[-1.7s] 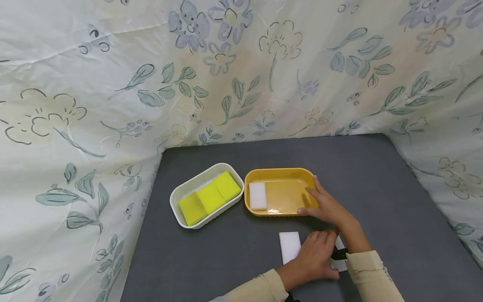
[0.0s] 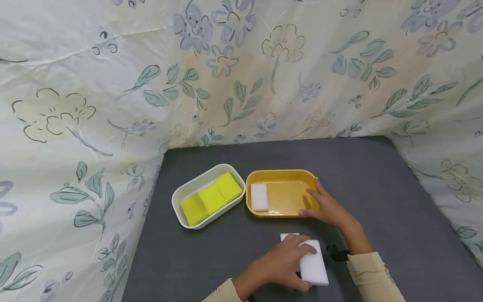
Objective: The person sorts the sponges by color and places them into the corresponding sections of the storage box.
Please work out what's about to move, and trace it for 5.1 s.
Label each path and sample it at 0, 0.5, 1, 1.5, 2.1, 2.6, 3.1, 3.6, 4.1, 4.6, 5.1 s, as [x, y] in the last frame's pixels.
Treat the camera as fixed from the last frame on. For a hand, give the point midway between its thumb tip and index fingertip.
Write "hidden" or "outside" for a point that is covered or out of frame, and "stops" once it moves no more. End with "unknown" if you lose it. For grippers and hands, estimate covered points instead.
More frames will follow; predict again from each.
white rectangular sponge: [312, 263] [287, 224] [286, 221] [283, 211] [280, 205] [278, 200] stops
white rectangular sponge: [289, 237] [289, 237] [289, 237] [289, 237] [289, 237] [289, 237] [289, 237] [289, 237] [289, 237] [289, 237] [294, 257]
left hand: [316, 269] [292, 232] [291, 227] [288, 216] [284, 210] [289, 210] [291, 216] [289, 214] [291, 214] [303, 239] [298, 254]

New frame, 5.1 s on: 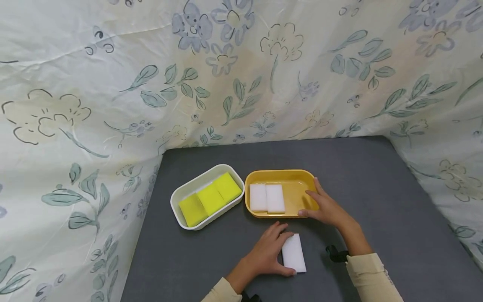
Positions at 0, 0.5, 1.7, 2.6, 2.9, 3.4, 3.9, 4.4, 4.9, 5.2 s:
white rectangular sponge: [293, 253] [293, 252] [286, 217] [286, 194] [290, 195] [295, 196] stops
left hand: [297, 254] [292, 257] [284, 223] [284, 196] [287, 195] [293, 197] stops

